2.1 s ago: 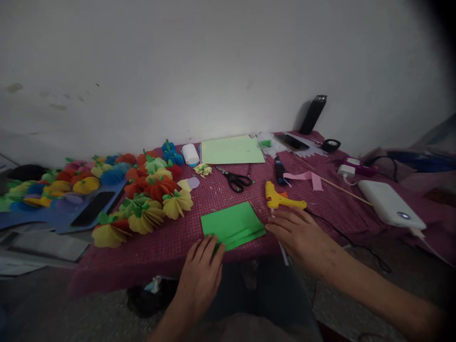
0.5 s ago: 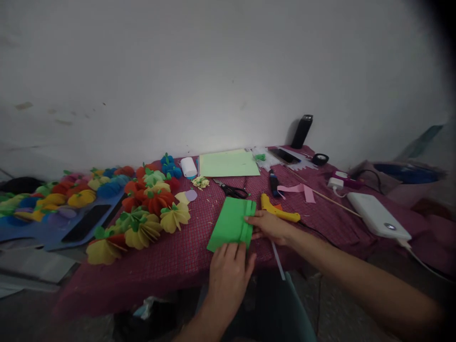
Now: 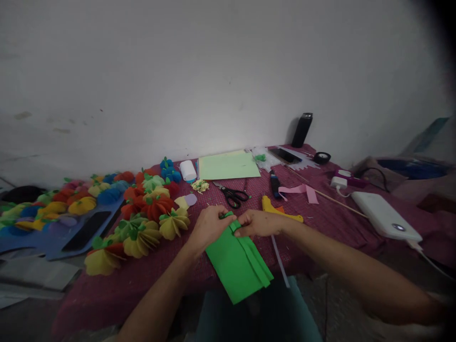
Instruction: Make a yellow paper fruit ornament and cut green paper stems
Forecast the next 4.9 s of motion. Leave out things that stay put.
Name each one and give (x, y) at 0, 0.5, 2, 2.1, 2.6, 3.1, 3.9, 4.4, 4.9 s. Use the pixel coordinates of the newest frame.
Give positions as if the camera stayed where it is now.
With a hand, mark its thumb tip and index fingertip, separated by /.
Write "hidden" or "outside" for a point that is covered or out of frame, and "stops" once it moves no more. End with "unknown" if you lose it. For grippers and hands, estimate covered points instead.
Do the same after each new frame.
folded bright green paper: (237, 261) (234, 249) (232, 247) (230, 244) (228, 243) (223, 239) (220, 243) stops
left hand: (233, 215)/(228, 219) (225, 212)/(224, 205) (221, 242)/(231, 225) (230, 252)/(237, 231) (222, 271)/(236, 261) (209, 272)/(227, 253) (230, 235)/(235, 231) (228, 232)/(234, 227) (222, 232)/(233, 225)
right hand: (236, 238)/(244, 241) (243, 235)/(239, 232) unknown

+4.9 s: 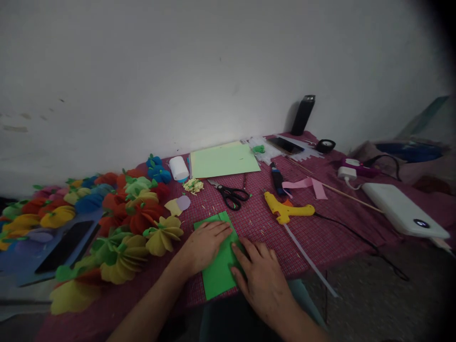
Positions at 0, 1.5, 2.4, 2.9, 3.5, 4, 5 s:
black-handled scissors: (229, 194) (229, 194) (228, 195) (235, 202) (274, 274) (259, 272) (250, 268)
left hand: (221, 241)/(234, 231) (217, 229)/(223, 216) (215, 227)/(219, 213) (214, 227)/(220, 214) (233, 289)/(245, 260) (232, 293)/(247, 265) (235, 241)/(234, 233)
right hand: (236, 267)/(231, 247) (262, 289)/(251, 276) (234, 206)/(237, 203) (241, 212)/(248, 203) (266, 289)/(264, 255) (259, 300)/(257, 262) (259, 304)/(252, 264)

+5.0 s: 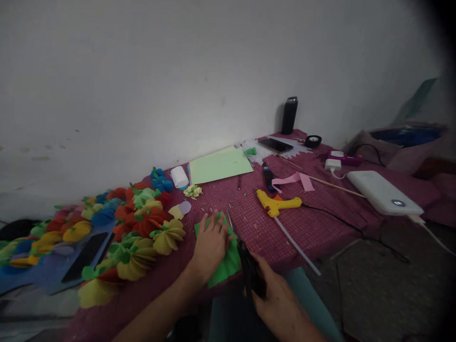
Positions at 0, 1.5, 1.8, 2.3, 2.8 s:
black-handled scissors: (245, 258) (247, 262) (252, 263) (271, 259) (274, 265)
left hand: (231, 236)/(230, 230) (229, 236)/(229, 218) (242, 280)/(242, 243) (253, 319)/(255, 258) (236, 234)/(230, 218)
right hand: (252, 287)/(246, 253) (254, 288)/(246, 257) (255, 284)/(250, 255) (264, 275)/(264, 249) (268, 283)/(266, 255)

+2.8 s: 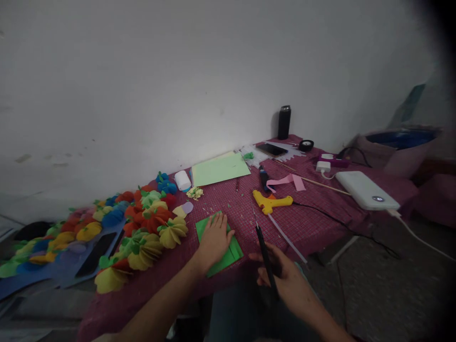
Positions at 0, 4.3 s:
black-handled scissors: (264, 252) (278, 267)
left hand: (234, 229)/(229, 216) (227, 266)/(233, 255)
right hand: (258, 266)/(259, 245) (282, 293)/(266, 282)

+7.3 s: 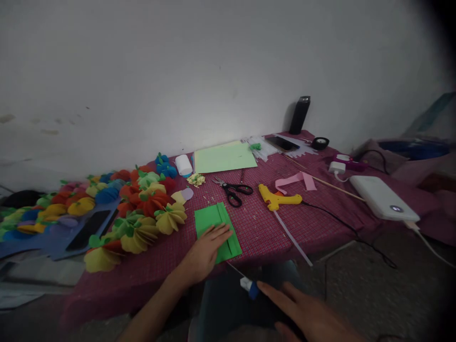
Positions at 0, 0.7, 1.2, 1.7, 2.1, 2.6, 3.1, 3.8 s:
blue and black utility knife: (265, 298) (261, 289) (264, 284) (268, 284) (261, 280) (267, 280) (261, 274) (263, 272)
left hand: (215, 248)/(235, 234) (218, 257)/(237, 242) (216, 259)/(236, 246) (216, 260)/(238, 246) (213, 260)/(234, 237) (213, 261)/(234, 238) (212, 261)/(234, 237) (220, 249)/(233, 230)
right hand: (288, 323)/(260, 285) (277, 305)/(253, 274) (279, 301)/(256, 270) (281, 301)/(260, 271) (274, 296)/(253, 267) (281, 297)/(260, 266) (274, 290)/(254, 261) (277, 289)/(256, 261)

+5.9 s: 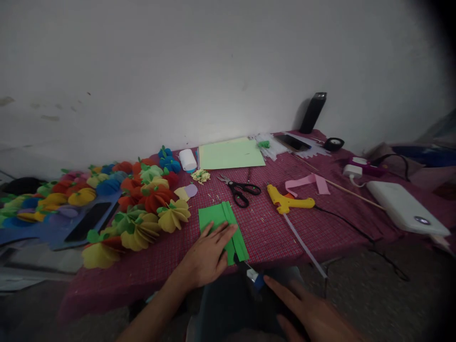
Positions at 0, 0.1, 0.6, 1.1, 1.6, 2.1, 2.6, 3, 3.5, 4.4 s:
blue and black utility knife: hidden (269, 291) (256, 269) (263, 270) (262, 269) (261, 270) (260, 271) (262, 272) (259, 272) (257, 270)
left hand: (223, 254)/(238, 228) (223, 254)/(238, 228) (223, 254)/(237, 226) (222, 255)/(236, 225) (221, 254)/(238, 230) (221, 255)/(237, 237) (228, 248)/(239, 236) (228, 245)/(241, 226) (227, 244)/(239, 227) (228, 243)/(235, 240)

